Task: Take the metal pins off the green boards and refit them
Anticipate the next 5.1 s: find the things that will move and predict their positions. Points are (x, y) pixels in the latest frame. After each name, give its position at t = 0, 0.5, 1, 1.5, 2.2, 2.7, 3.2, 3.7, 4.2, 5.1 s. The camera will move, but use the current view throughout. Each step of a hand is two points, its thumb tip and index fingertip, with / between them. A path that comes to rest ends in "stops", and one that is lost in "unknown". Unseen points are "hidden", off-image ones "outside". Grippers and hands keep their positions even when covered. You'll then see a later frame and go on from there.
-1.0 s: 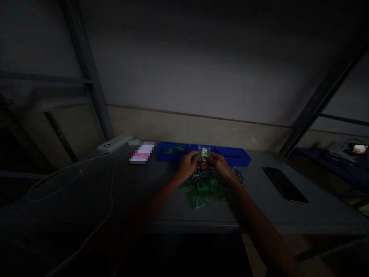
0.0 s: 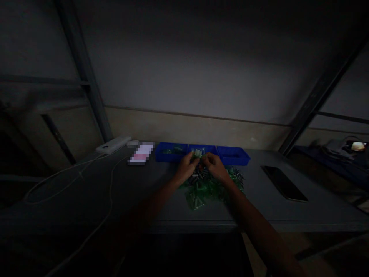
small green bag of metal pins: (198, 155) (200, 153) (201, 154) (201, 153) (201, 154) (202, 153) (197, 154) (173, 149) hidden hidden
small green bag of metal pins: hidden hidden hidden hidden hidden hidden (180, 174) (180, 174) (181, 174) (190, 149)
right hand: (201, 156)/(203, 162) (201, 155)/(203, 162) (202, 156)/(204, 163) (203, 155)/(202, 161) (204, 155)/(205, 162) (202, 155)/(203, 157) (206, 161)/(195, 155) (207, 155)/(202, 152) (203, 159)/(198, 158) (196, 161)/(200, 167)

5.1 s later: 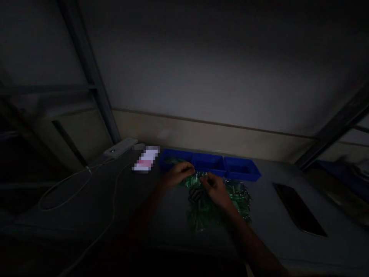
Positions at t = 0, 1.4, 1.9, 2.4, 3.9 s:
small green bag of metal pins: (194, 179) (204, 155) (206, 157) (209, 158) (203, 157)
right hand: (201, 179)/(205, 185) (210, 170)/(209, 172) (211, 169)/(211, 174) (214, 170)/(212, 170) (207, 171)/(206, 168)

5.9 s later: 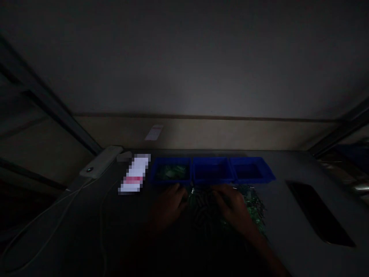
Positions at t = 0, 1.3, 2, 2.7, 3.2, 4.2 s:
small green bag of metal pins: (187, 195) (213, 147) (205, 144) (200, 145) (195, 145) (180, 147)
left hand: (185, 204)/(187, 200) (200, 152)/(208, 154) (192, 139)/(197, 143) (195, 150)/(199, 152) unknown
right hand: (215, 193)/(209, 191) (223, 147)/(218, 143) (217, 146)/(211, 147) (209, 143)/(207, 152) (208, 148)/(199, 146) (203, 147)/(199, 145)

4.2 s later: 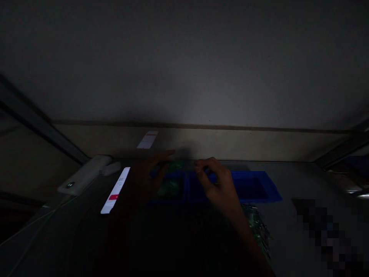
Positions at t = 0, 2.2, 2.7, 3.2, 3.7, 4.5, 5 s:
small green bag of metal pins: hidden hidden (202, 172) (203, 171) (198, 170) (185, 167) (198, 167)
left hand: (169, 164)/(175, 153) (200, 224)/(201, 228) (192, 179)/(197, 179) (185, 164)/(196, 173) (184, 172)/(190, 173) (182, 164)/(185, 166) (190, 181)/(197, 167)
right hand: (199, 168)/(193, 166) (198, 182)/(194, 174) (206, 168)/(200, 157) (208, 173)/(205, 168) (208, 161)/(199, 178) (197, 180)/(185, 179) (197, 177)/(188, 176)

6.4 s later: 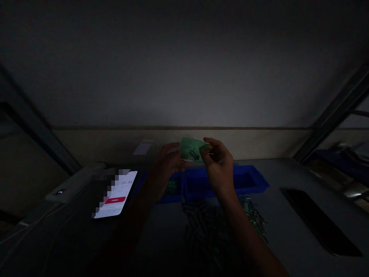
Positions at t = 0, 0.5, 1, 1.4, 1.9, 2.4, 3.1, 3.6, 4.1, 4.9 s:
small green bag of metal pins: (193, 150) (187, 149) (191, 159) (190, 159) (184, 158) (166, 184) hidden hidden hidden hidden
small green bag of metal pins: hidden hidden hidden hidden hidden hidden hidden (208, 224) (202, 220) (200, 219)
left hand: (183, 150)/(181, 144) (184, 154)/(176, 140) (187, 157)/(190, 158) (188, 157)/(188, 158) (180, 155)/(182, 153) (161, 177)/(163, 174) (165, 192)/(165, 182) unknown
right hand: (202, 150)/(202, 140) (200, 154)/(193, 155) (193, 155)/(192, 152) (193, 157)/(194, 159) (185, 163)/(188, 163) (217, 181)/(214, 183) (220, 218)/(209, 208) (215, 219)/(212, 224) (211, 223)/(211, 223) (207, 249)/(200, 231)

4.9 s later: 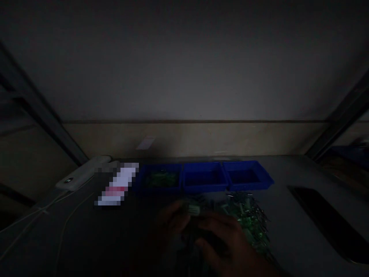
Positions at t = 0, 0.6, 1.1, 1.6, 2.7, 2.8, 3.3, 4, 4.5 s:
small green bag of metal pins: (193, 211) (190, 225) (196, 214) (191, 216) (171, 185) (164, 178) stops
small green bag of metal pins: hidden hidden hidden hidden hidden hidden hidden (210, 249) (196, 212)
right hand: (199, 242)/(193, 223) (203, 222)/(207, 223) (211, 221)/(203, 220) (200, 235)/(193, 226) (199, 232)/(191, 212) (198, 233)/(190, 216) (214, 202)/(209, 195) (208, 208)/(204, 205) (198, 226)/(197, 223)

